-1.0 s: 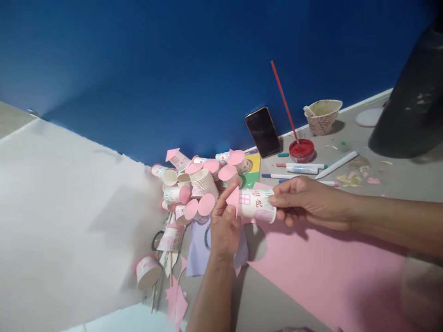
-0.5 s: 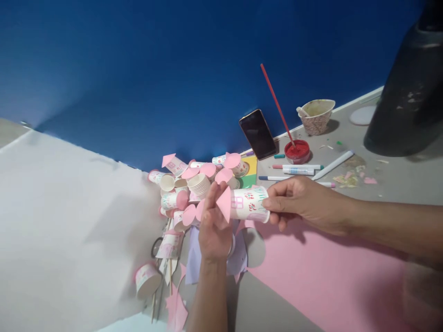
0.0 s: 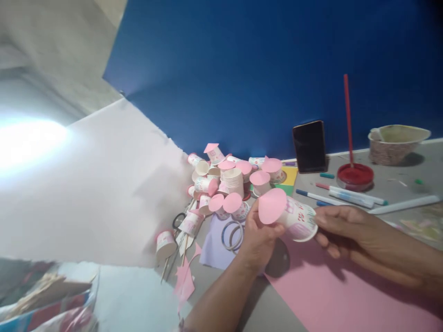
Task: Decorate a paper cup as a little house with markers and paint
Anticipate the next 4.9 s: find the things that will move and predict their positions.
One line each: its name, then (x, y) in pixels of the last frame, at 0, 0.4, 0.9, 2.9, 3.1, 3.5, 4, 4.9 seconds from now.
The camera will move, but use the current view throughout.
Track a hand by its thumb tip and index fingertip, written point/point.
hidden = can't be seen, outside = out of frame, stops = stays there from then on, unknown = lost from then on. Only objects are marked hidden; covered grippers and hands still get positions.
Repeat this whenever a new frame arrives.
decorated paper cup house with pink roof: (289, 216) (172, 198) (185, 202) stops
large pink paper sheet: (339, 290) (339, 290) (339, 290) (350, 288) (359, 305) (347, 286) (338, 277) (340, 295)
black-handled scissors: hidden hidden hidden (352, 233) (357, 232) (361, 233) (356, 231) (347, 227)
left hand: (287, 226)/(273, 195) (177, 199)/(170, 198) (174, 194)/(169, 194) outside/(406, 313) outside/(394, 316) outside/(423, 325) outside outside/(387, 283)
right hand: (309, 220)/(315, 236) (303, 225)/(312, 245) (310, 229)/(317, 243) (365, 238)/(376, 251) (368, 244)/(373, 251) (373, 243)/(385, 257) unknown

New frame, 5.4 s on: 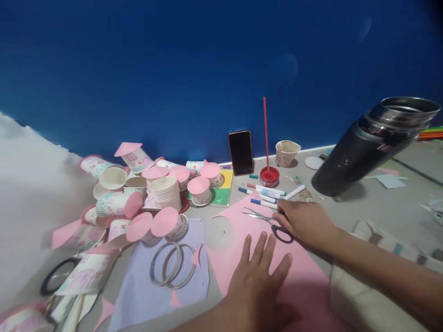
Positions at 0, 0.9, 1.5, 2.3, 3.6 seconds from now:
large pink paper sheet: (267, 267) (270, 269) (284, 310) (284, 317) (284, 317)
black-handled scissors: (272, 222) (274, 216) (276, 214) (275, 217) (249, 239)
left hand: (304, 324)/(290, 257) (305, 327)/(291, 258) outside/(304, 294) (252, 305)/(255, 273) (154, 301)/(162, 316)
right hand: (277, 212)/(283, 213) (281, 220)/(284, 219) (288, 222)/(288, 218) (285, 228)/(291, 225) (261, 248)/(266, 247)

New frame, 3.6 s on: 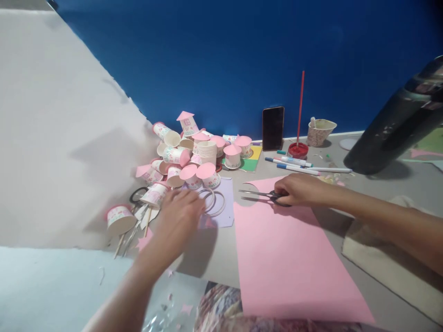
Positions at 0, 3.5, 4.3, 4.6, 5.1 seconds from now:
black-handled scissors: (270, 196) (291, 193) hidden hidden (289, 194)
plain white paper cup: hidden (205, 148) (208, 149) (205, 149) (186, 121)
left hand: (197, 211)/(201, 221) (177, 177)/(178, 177) (195, 155)/(205, 157) (196, 151)/(201, 157) (182, 132)/(178, 136)
right hand: (280, 200)/(285, 202) (297, 199)/(299, 201) unknown

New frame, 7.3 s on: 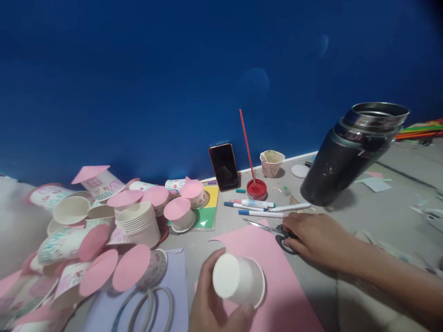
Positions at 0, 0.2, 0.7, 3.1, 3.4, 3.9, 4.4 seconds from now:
black-handled scissors: (276, 231) (269, 230) stops
plain white paper cup: (238, 279) (236, 282) hidden (249, 300) (249, 300) (249, 300) (242, 291)
white marker with pink end: (262, 213) (262, 213) (262, 213) outside outside (300, 219) (297, 223)
blue marker cap: (244, 212) (244, 212) (244, 212) outside (249, 331) (207, 255) (214, 248)
left hand: (246, 300)/(223, 255) (227, 296)/(225, 250) unknown
right hand: (286, 237)/(290, 238) (280, 250)/(281, 247) (275, 281)/(287, 296) outside outside (292, 221)/(279, 225) (291, 215)/(278, 229)

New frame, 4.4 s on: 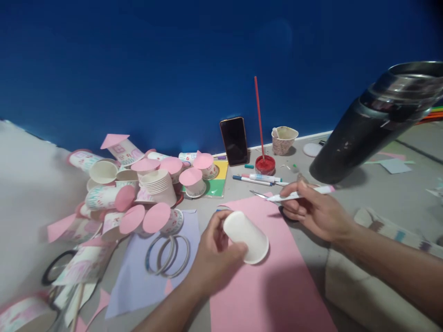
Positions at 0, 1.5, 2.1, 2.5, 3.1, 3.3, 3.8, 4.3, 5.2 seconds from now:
plain white paper cup: (246, 237) (213, 230) (212, 234) (213, 236) stops
white marker with pink end: (300, 194) (261, 237) (261, 237) (260, 230) (260, 238) (260, 238) (262, 232) (262, 235) (261, 243)
left hand: (247, 243)/(236, 217) (214, 221)/(223, 211) (215, 224)/(224, 212) (216, 225)/(224, 212) (214, 229)/(224, 210) (214, 229)/(224, 210) (214, 231)/(224, 209) (213, 233)/(222, 206) (215, 231)/(221, 208)
right hand: (296, 182)/(282, 196) (245, 242)/(242, 244) (245, 242)/(240, 243) (244, 235)/(240, 237) (245, 240)/(241, 242) (244, 240)/(239, 240) (246, 234)/(240, 237) (243, 237)/(240, 238) (243, 242)/(236, 245)

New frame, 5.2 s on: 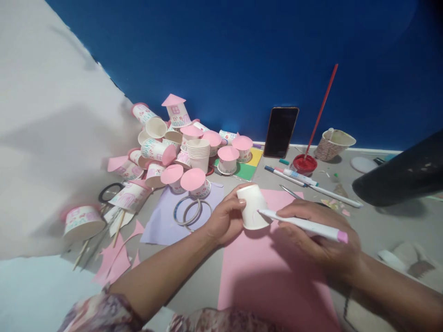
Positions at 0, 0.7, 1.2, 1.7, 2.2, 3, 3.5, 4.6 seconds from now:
white marker with pink end: (303, 225) (310, 226) (310, 227) (310, 227) (313, 227) (319, 235) (320, 227) (313, 232)
right hand: (282, 219)/(274, 219) (287, 218)/(279, 221) (285, 220)/(277, 222) (285, 220)/(279, 223) (288, 219)/(281, 224) (294, 226)/(290, 240) (294, 219)/(287, 224) (288, 225)/(280, 227)

